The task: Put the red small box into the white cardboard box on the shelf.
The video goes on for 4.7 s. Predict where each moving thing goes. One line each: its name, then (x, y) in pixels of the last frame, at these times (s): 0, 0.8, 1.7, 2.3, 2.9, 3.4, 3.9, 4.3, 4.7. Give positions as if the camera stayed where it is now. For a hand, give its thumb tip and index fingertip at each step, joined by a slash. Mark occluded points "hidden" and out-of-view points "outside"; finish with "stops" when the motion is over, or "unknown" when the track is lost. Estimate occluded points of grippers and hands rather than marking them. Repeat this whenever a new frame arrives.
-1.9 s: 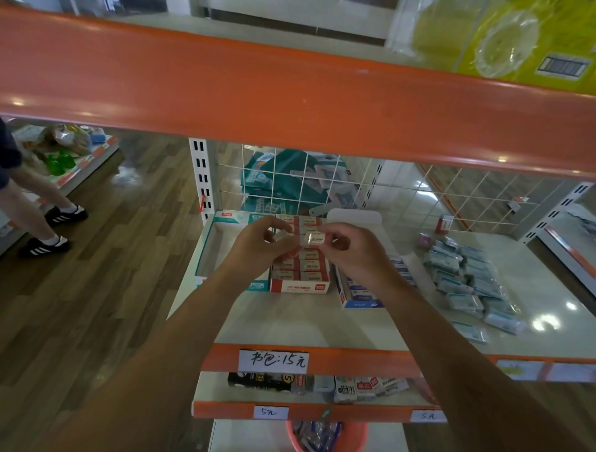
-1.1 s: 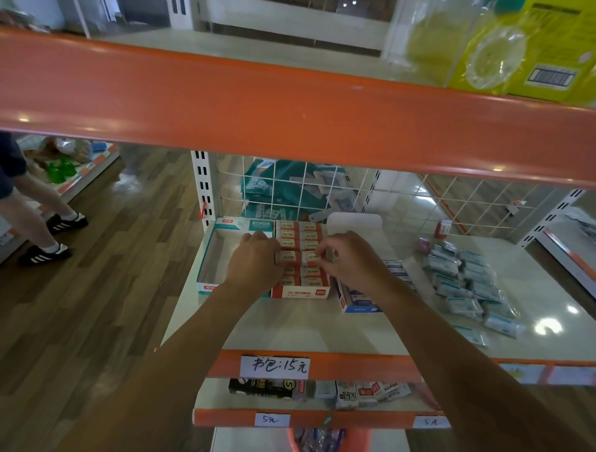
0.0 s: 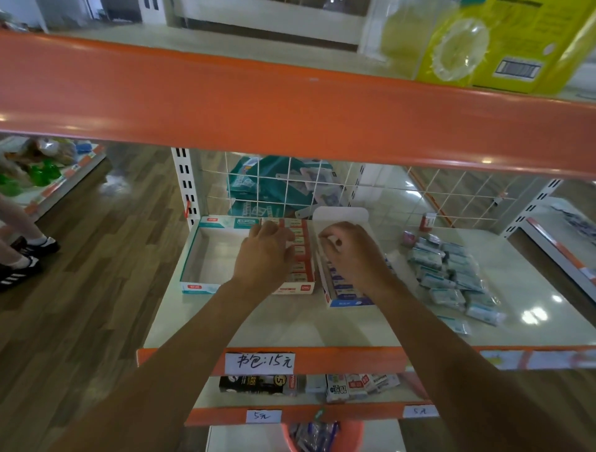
small red eraser box: (408, 239) hidden hidden hidden (343, 236) (291, 235) (274, 242) (273, 238) (271, 250)
small red eraser box: (427, 222) (427, 222) (435, 217) (405, 224) (367, 233) (330, 238) (305, 230) (299, 226) (298, 246)
left hand: (297, 241)/(292, 229) (413, 238)/(415, 233) (410, 241)/(407, 238) (406, 231)/(409, 236) (348, 238)/(342, 228) (300, 224)/(298, 229) (280, 232)/(281, 236) (285, 245)/(281, 227) (288, 255)/(270, 242)
right hand: (321, 238)/(321, 236) (431, 236)/(425, 227) (422, 227)/(419, 238) (413, 230)/(413, 227) (371, 245)/(369, 232) (322, 245)/(328, 239) (297, 236)/(304, 228) (294, 240)/(298, 227) (295, 256)/(294, 235)

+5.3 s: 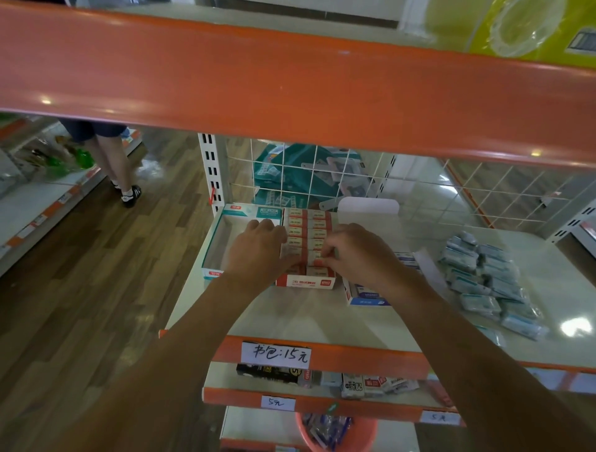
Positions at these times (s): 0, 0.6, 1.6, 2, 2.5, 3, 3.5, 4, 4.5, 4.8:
small red eraser box: hidden hidden hidden hidden hidden (439, 237) (370, 231) (303, 260) (291, 265) (291, 265)
left hand: (303, 250)/(286, 238) (327, 237)/(321, 233) (447, 256)/(430, 245) (428, 252)/(420, 244) (428, 252)/(419, 245) (406, 245)/(398, 229) (338, 250)/(328, 212) (279, 275)/(263, 239) (274, 290)/(268, 265) (274, 292)/(268, 268)
right hand: (318, 260)/(320, 254) (341, 243)/(342, 240) (426, 259)/(418, 252) (415, 263)/(421, 257) (422, 256)/(421, 247) (436, 245)/(431, 218) (376, 240)/(377, 224) (310, 267)/(313, 256) (301, 266)/(294, 266) (307, 267)/(302, 260)

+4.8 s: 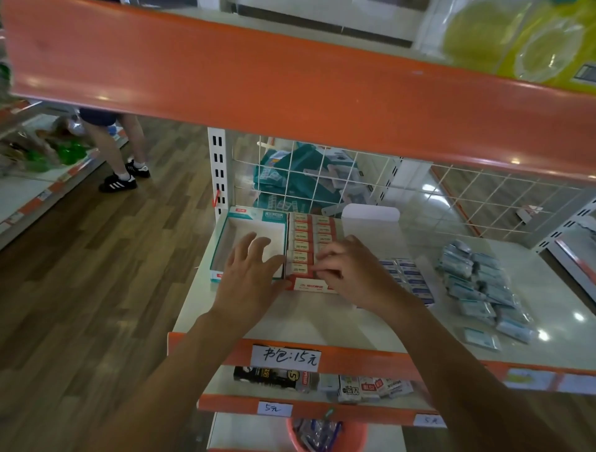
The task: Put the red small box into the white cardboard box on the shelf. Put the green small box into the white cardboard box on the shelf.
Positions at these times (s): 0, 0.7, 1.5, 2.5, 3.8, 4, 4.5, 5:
small green eraser box: hidden hidden hidden (494, 307) (331, 245) (313, 242) (272, 236) (248, 238)
small green eraser box: hidden hidden hidden (521, 302) (375, 242) (345, 243) (308, 237) (280, 235)
left hand: (281, 295)/(276, 271) (311, 264)/(313, 242) (412, 279)/(406, 260) (485, 309)/(477, 292) (334, 254)/(332, 233) (313, 255)/(306, 235) (277, 246)/(274, 223) (248, 243)/(251, 230)
right hand: (315, 271)/(310, 264) (324, 262)/(324, 250) (439, 268)/(433, 250) (520, 308)/(515, 289) (361, 246)/(377, 246) (344, 253)/(360, 249) (312, 249)/(317, 239) (284, 245)/(292, 243)

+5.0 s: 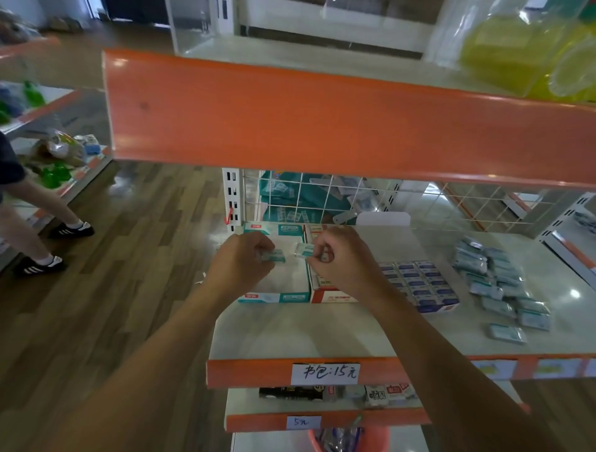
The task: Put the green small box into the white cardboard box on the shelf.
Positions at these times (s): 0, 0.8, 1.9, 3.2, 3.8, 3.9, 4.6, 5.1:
small green eraser box: (272, 255) (265, 252) (261, 251) (268, 250) (262, 250) stops
small green eraser box: (305, 250) (285, 249) (284, 246) (286, 250) stops
left hand: (271, 260)/(272, 247) (259, 260)/(256, 244) (251, 253)/(255, 252) (255, 263)/(255, 260) (412, 268)/(408, 253) (444, 272)/(440, 255) (516, 295)/(506, 273) (510, 296)/(495, 278)
right hand: (309, 259)/(318, 257) (292, 246)/(288, 239) (300, 237)/(294, 246) (300, 249)/(284, 244) (444, 259)/(432, 250) (471, 267)/(459, 258) (526, 265)/(516, 249) (524, 266)/(518, 268)

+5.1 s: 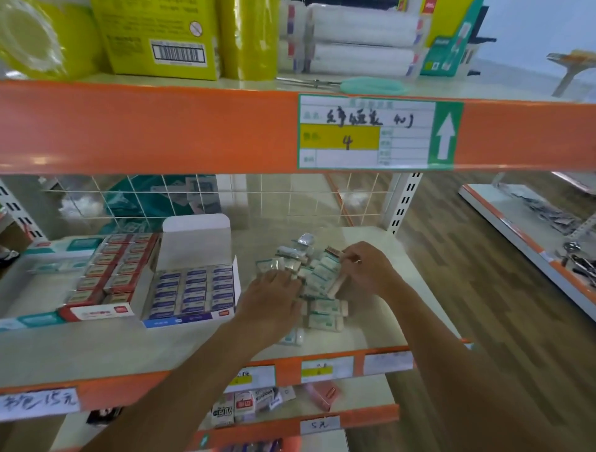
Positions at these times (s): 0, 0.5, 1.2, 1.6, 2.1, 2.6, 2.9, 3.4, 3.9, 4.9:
small red eraser box: (343, 255) (336, 245) (279, 244) (192, 257) (130, 270) (108, 291) (110, 294) stops
left hand: (300, 294)/(300, 276) (301, 285)/(301, 274) (253, 250)/(258, 240) (165, 255)/(176, 245) (92, 262)/(110, 259) (65, 278)/(87, 272) (74, 284)/(88, 277) (82, 288)/(98, 282) (149, 267)/(160, 260) (272, 288)/(278, 282)
right hand: (344, 260)/(341, 262) (340, 241)/(342, 251) (277, 240)/(284, 238) (194, 257)/(204, 245) (133, 275)/(133, 266) (104, 299)/(116, 286) (106, 300)/(114, 289) (115, 294)/(118, 282) (187, 266)/(186, 258) (317, 289)/(317, 273)

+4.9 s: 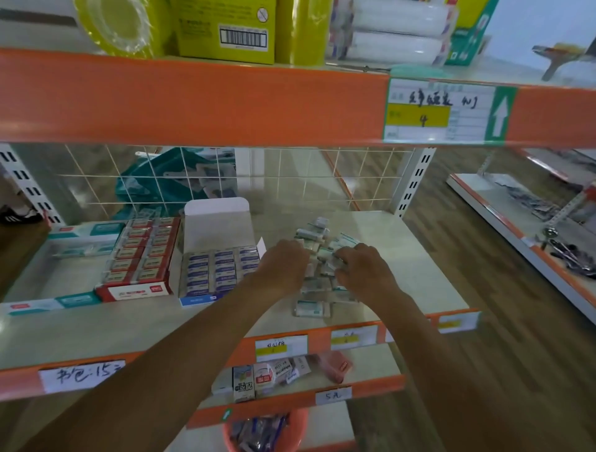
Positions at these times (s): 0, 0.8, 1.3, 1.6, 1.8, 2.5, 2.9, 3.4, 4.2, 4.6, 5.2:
small green eraser box: hidden (234, 245) (166, 247) (139, 248) (110, 248) (55, 232) (35, 243) (57, 256) (67, 271) (66, 263) (72, 254)
small green eraser box: (337, 262) (278, 230) (206, 232) (177, 233) (162, 228) (99, 226) (85, 229) (87, 246) (94, 252) stops
left hand: (296, 267)/(300, 262) (236, 228)/(234, 233) (162, 231)/(175, 230) (132, 236)/(146, 231) (111, 233)/(118, 230) (46, 231)/(67, 225) (42, 232)/(32, 233) (47, 256)/(48, 243) (66, 272)/(42, 273) (53, 266)/(47, 253) (55, 257)/(59, 240)
right hand: (339, 267)/(337, 253) (261, 236)/(266, 223) (206, 244)/(205, 225) (174, 241)/(178, 224) (157, 235)/(166, 222) (93, 231)/(106, 216) (79, 235)/(92, 221) (81, 255)/(92, 237) (84, 257)/(102, 241) (86, 255)/(102, 241) (106, 250)/(109, 247)

